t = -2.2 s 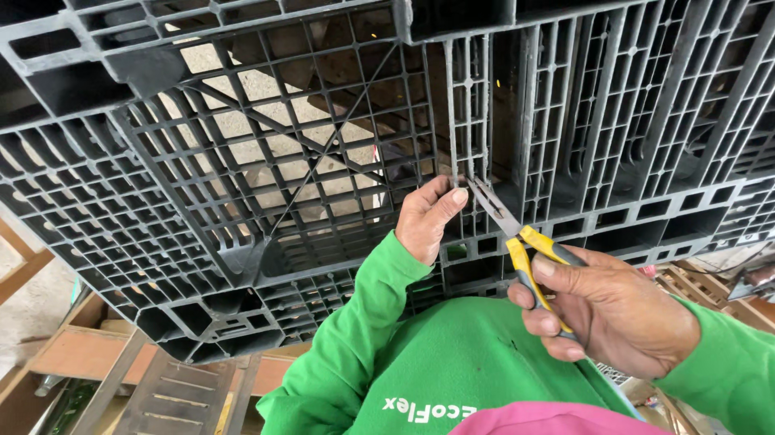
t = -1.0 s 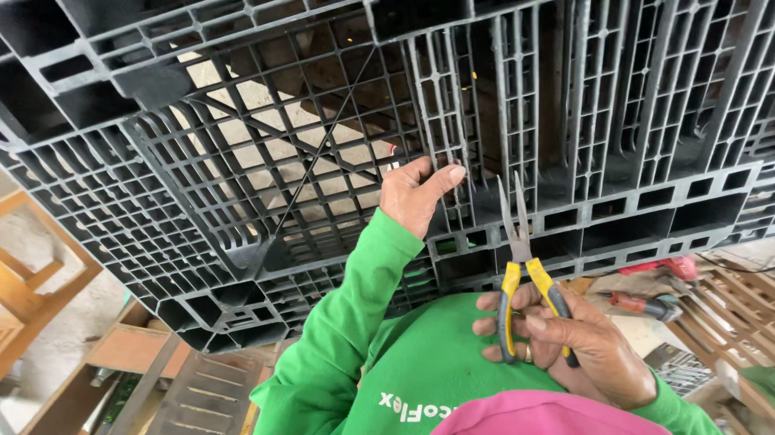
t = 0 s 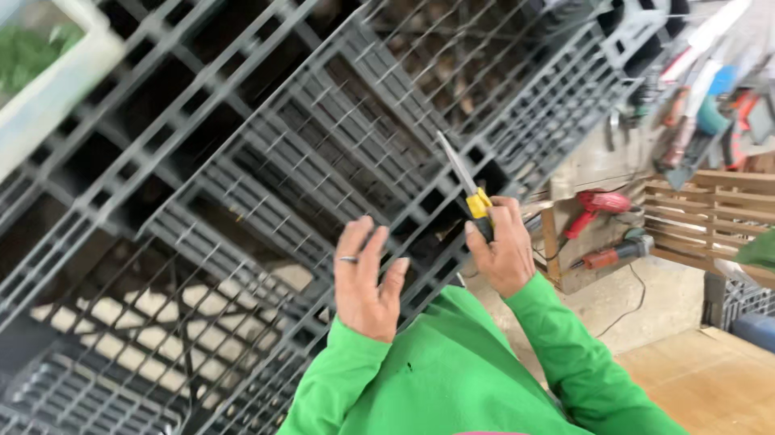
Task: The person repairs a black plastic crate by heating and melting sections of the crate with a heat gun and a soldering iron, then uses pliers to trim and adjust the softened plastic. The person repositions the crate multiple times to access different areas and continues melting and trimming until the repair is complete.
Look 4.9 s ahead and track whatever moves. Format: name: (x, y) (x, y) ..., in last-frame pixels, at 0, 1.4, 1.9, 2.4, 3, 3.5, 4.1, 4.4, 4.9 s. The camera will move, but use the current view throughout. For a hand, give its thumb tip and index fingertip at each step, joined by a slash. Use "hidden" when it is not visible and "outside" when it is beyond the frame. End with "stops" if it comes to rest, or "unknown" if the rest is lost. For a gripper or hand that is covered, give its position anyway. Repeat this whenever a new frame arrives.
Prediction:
soldering iron with green and black handle: hidden (627, 155) (585, 255) (416, 280) (413, 273) (413, 269) (413, 268) (414, 272) (415, 277)
left hand: (402, 262)/(381, 231) (483, 245)/(483, 204) (324, 270)/(311, 253) (256, 227)/(271, 224) (253, 237)/(257, 228) (250, 229)/(254, 220) (253, 209)/(256, 205) stops
right hand: (470, 227)/(487, 210) (603, 188)/(624, 184) (588, 312)/(586, 287) (465, 322)/(453, 282) (464, 289)/(459, 276) (469, 287)/(462, 280) (471, 290)/(462, 286) (469, 292)/(467, 292) (469, 300)/(468, 296)

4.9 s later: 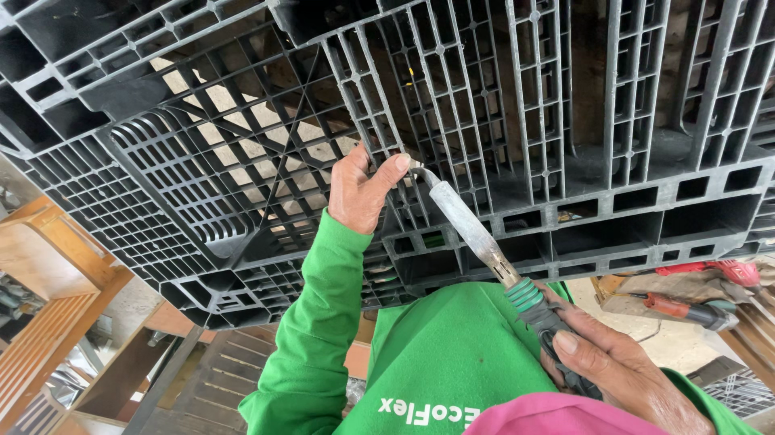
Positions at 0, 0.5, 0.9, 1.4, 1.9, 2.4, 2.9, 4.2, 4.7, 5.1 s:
soldering iron with green and black handle: (509, 277) (508, 276) (514, 276) (513, 276) (522, 276) (525, 279) (526, 277) (539, 260) (527, 252) (598, 195)
left hand: (403, 159)/(403, 152) (401, 160)/(400, 153) (399, 160)/(400, 152) (396, 162)/(399, 152) (399, 164)/(400, 153) (402, 167)/(401, 158) (400, 167)/(400, 164) (412, 428)/(439, 429) outside (396, 225)/(371, 206)
right hand: (565, 333)/(553, 318) (565, 336)/(547, 315) (568, 335)/(554, 308) (576, 330)/(558, 315) (590, 332)/(578, 319) (596, 336)/(597, 327) (597, 335)/(600, 324) (611, 295)/(604, 332) (604, 280)/(583, 300) (713, 266)/(653, 208)

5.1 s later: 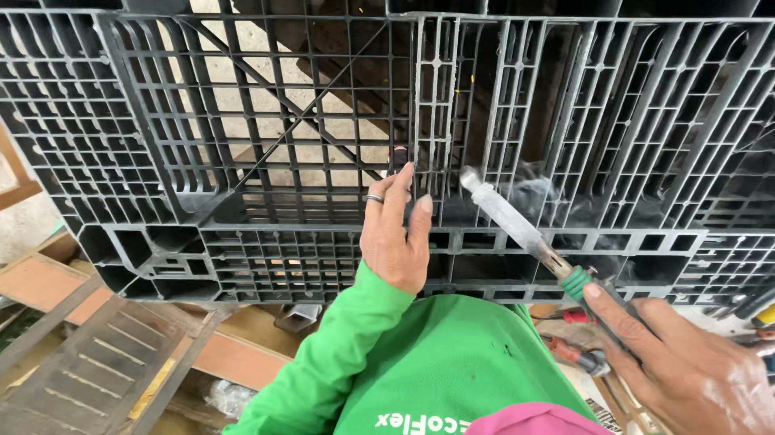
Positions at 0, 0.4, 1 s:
soldering iron with green and black handle: (558, 267) (568, 239) (590, 213)
left hand: (417, 206)/(404, 176) (412, 191)/(407, 170) (408, 182)/(398, 159)
right hand: (609, 350)/(595, 294) (684, 309)/(603, 264) (710, 278)/(643, 246)

